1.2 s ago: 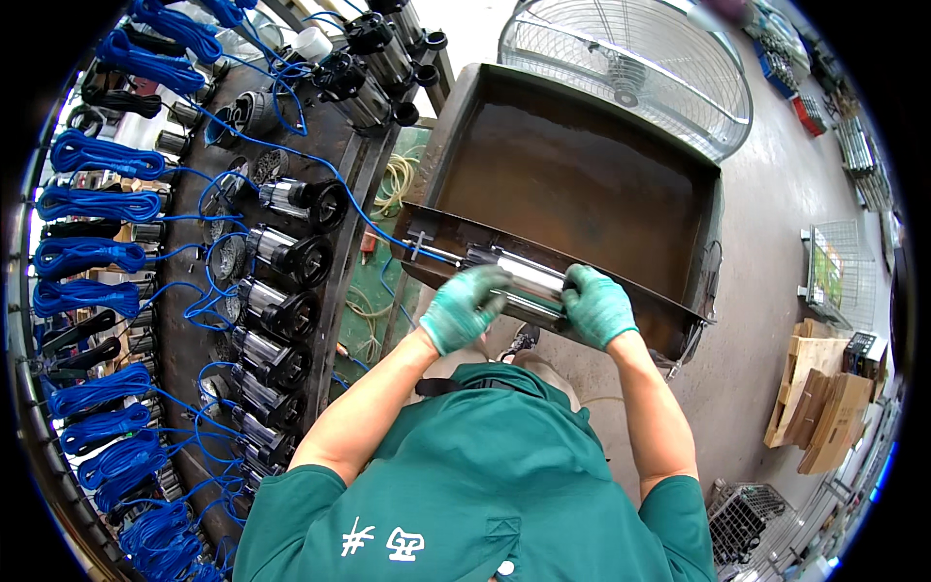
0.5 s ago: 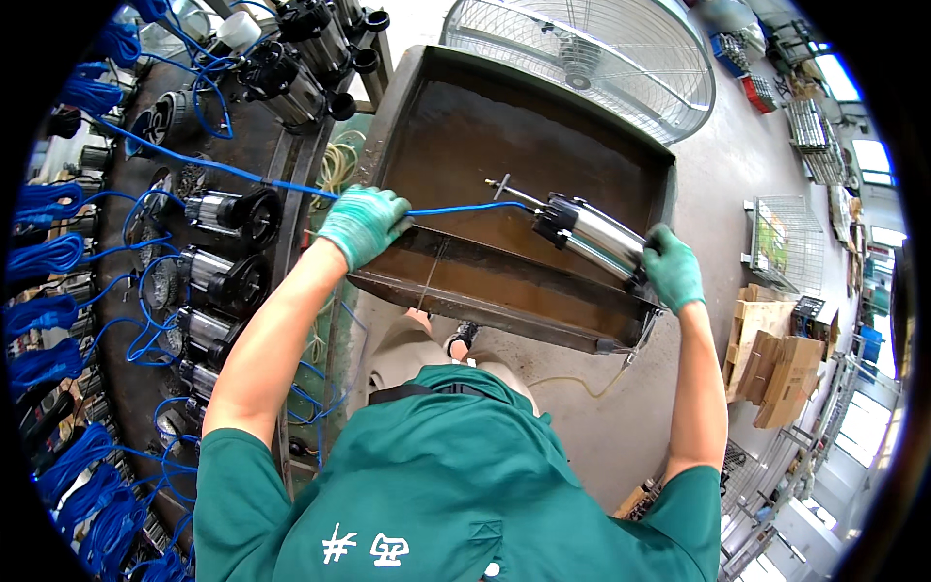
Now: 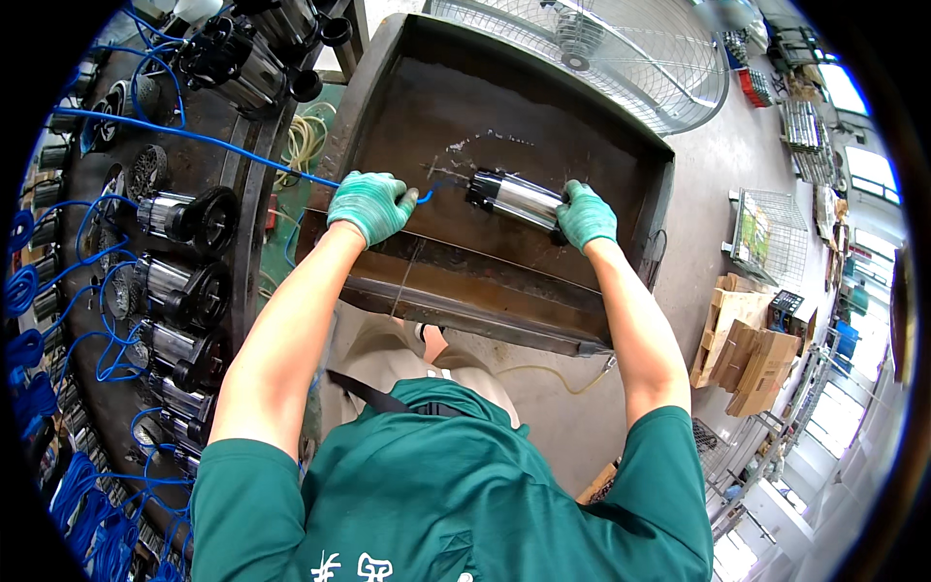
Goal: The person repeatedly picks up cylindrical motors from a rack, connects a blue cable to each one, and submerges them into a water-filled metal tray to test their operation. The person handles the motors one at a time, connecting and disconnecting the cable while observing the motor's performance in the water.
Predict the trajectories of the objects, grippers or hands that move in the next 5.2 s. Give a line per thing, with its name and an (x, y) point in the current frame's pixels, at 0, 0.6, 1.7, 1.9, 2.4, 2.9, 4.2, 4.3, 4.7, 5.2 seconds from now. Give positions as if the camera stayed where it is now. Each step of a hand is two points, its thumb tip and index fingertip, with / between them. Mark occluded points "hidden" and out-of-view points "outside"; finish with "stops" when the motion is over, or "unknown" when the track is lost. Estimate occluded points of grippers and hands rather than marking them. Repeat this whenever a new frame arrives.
steel and black cylindrical pump motor: (521, 201) (494, 185) stops
left hand: (414, 196)/(393, 205) (407, 192)/(387, 205) (397, 185)/(375, 199) stops
right hand: (564, 206)/(568, 196) (538, 194)/(544, 184) (608, 247)/(608, 249) stops

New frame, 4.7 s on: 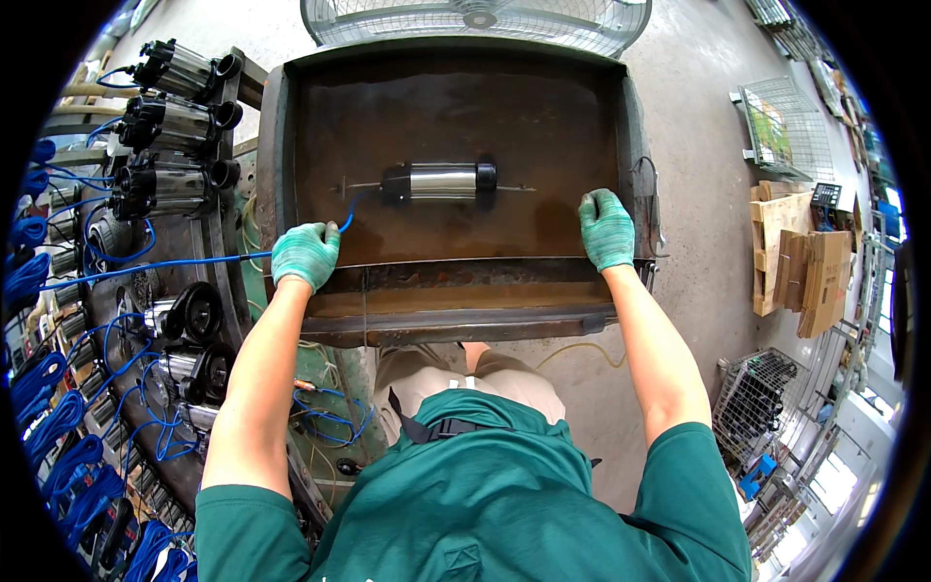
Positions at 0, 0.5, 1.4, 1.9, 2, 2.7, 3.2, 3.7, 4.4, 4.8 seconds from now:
steel and black cylindrical pump motor: (441, 180) (441, 180) (441, 180) (441, 180) (441, 180) (459, 177) (438, 192) (436, 197) (435, 198) (421, 184)
blue power cable: (199, 260) (200, 260) (201, 262) (208, 247) (221, 236) (184, 238) stops
left hand: (334, 222)/(325, 240) (334, 221)/(326, 239) (336, 226)/(327, 244) (327, 226)/(322, 213) (351, 212)/(349, 199) (474, 172)/(465, 171) (444, 198)/(437, 193) (441, 206)/(425, 201) (440, 208)/(426, 206) (416, 198)/(398, 201)
right hand: (586, 197)/(590, 198) (591, 212)/(598, 214) (593, 206)/(600, 214) (589, 207)/(594, 213) (587, 207)/(592, 212) (584, 204)/(586, 209) (585, 207)/(586, 211) (585, 205)/(588, 211) (587, 204)/(589, 211) (585, 202)/(590, 204)

